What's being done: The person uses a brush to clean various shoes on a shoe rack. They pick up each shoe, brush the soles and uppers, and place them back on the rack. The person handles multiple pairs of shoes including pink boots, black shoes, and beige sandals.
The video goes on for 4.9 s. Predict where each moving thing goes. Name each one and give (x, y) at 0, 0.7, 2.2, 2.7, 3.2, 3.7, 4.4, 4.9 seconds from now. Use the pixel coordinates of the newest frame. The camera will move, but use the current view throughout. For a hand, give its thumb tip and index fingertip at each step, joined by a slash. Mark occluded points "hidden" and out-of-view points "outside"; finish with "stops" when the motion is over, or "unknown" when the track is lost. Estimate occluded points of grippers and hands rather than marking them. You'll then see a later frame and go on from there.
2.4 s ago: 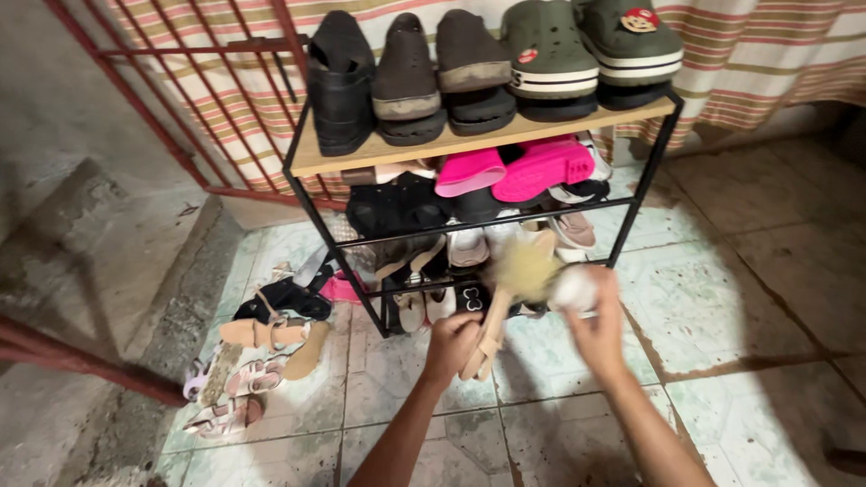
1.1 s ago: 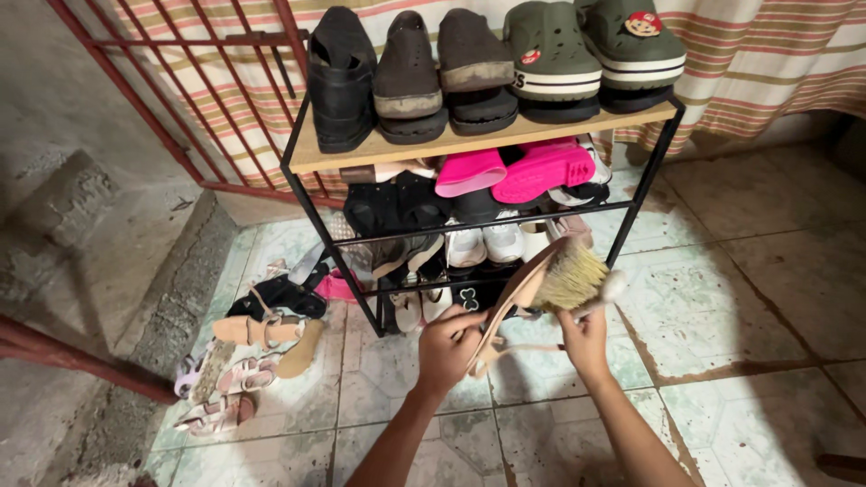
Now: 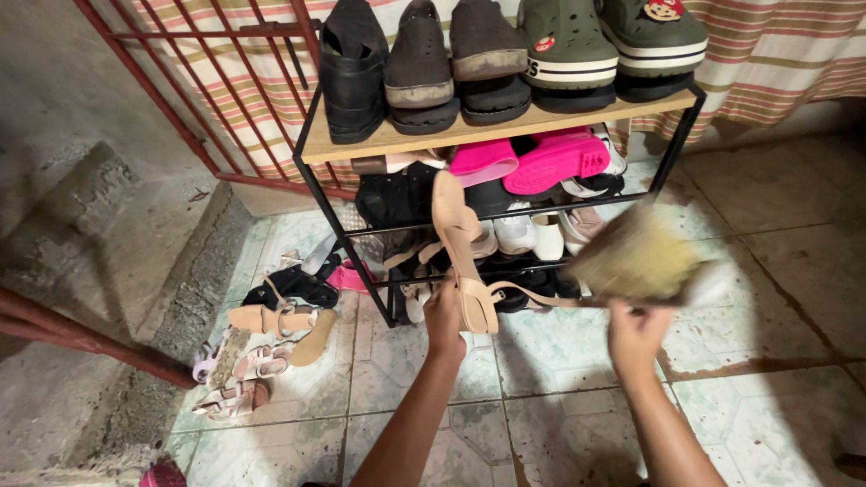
white hand brush with yellow bristles: (652, 268) (481, 340) (566, 296) (558, 284) (541, 278) (560, 266) (504, 268) (589, 254)
beige heeled sandal with ankle strap: (460, 253) (465, 244) (481, 289) (474, 278) (494, 308) (486, 304) (474, 302) (444, 285)
left hand: (451, 281)/(459, 276) (453, 288)/(469, 285) (484, 341)/(487, 309) (485, 321)/(485, 299) (506, 310)/(485, 324) (494, 313)/(478, 324) (480, 309)/(466, 320) (443, 288)/(443, 284)
right hand: (612, 292)/(624, 276) (533, 351)/(528, 316) (580, 320)/(590, 288) (581, 310)/(589, 281) (570, 311)/(583, 280) (585, 304)/(598, 279) (537, 307)/(547, 278) (594, 302)/(608, 273)

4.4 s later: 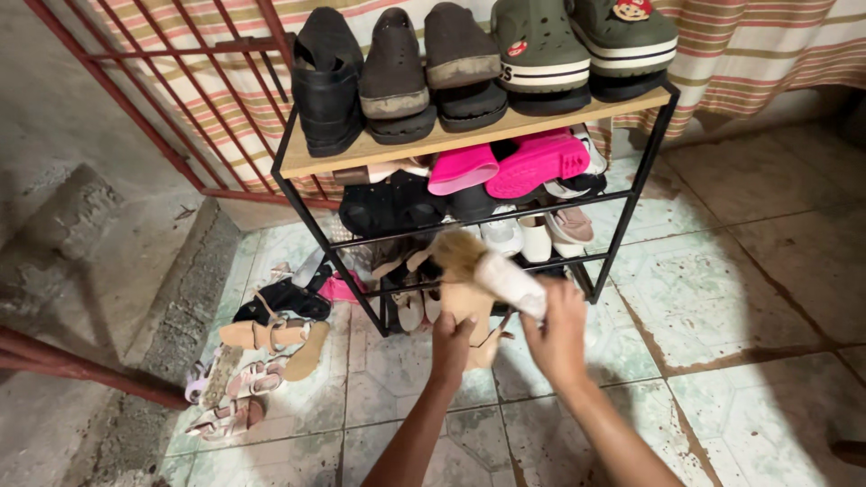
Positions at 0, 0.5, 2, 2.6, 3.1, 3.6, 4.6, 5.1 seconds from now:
white hand brush with yellow bristles: (494, 275) (578, 258) (567, 325) (575, 317) (595, 330) (598, 349) (557, 358) (481, 359)
beige heeled sandal with ankle strap: (468, 308) (437, 293) (419, 305) (484, 313) (500, 354) (486, 323) (477, 296) (469, 293)
left hand: (474, 315)/(460, 327) (437, 296)/(436, 292) (421, 311)/(417, 303) (441, 324)/(447, 315) (475, 372)/(474, 369) (478, 359)/(476, 348) (482, 315)/(477, 308) (422, 329)/(425, 328)
right hand: (528, 312)/(537, 283) (586, 305)/(597, 275) (562, 343)/(549, 340) (570, 332)/(554, 329) (593, 344)/(580, 341) (596, 360)/(588, 358) (557, 374)/(545, 375) (484, 380)/(485, 366)

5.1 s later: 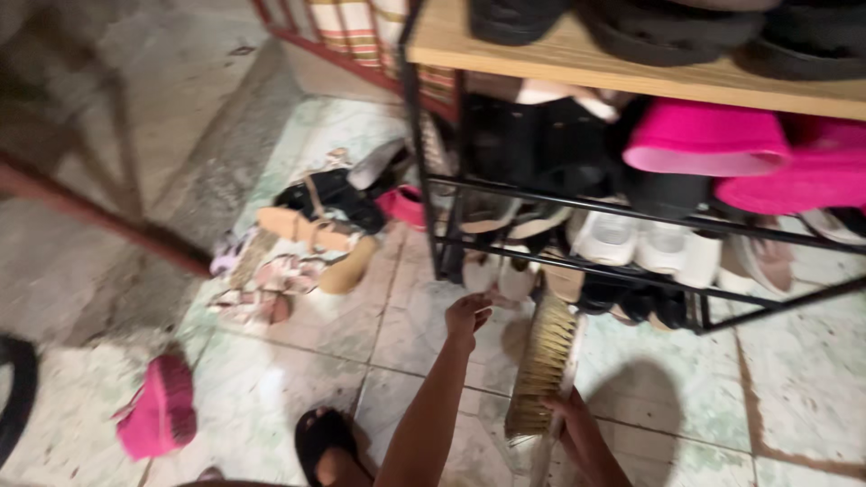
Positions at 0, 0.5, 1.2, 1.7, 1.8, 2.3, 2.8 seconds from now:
white hand brush with yellow bristles: (548, 368) (443, 343) (449, 348) (437, 343) (433, 342) (531, 327) (754, 402)
beige heeled sandal with ankle strap: (306, 229) (306, 229) (306, 232) (288, 209) (287, 206) (316, 229) (594, 376)
left hand: (480, 297)/(482, 294) (369, 266)/(363, 271) (352, 237)/(333, 264) (331, 232)/(319, 227) (333, 233)/(320, 224) (378, 293)/(367, 238) (523, 388)/(503, 314)
right hand: (546, 399)/(548, 375) (447, 367)/(452, 350) (448, 359)/(456, 345) (442, 359)/(449, 339) (441, 358)/(446, 335) (536, 372)/(541, 330) (705, 464)/(733, 408)

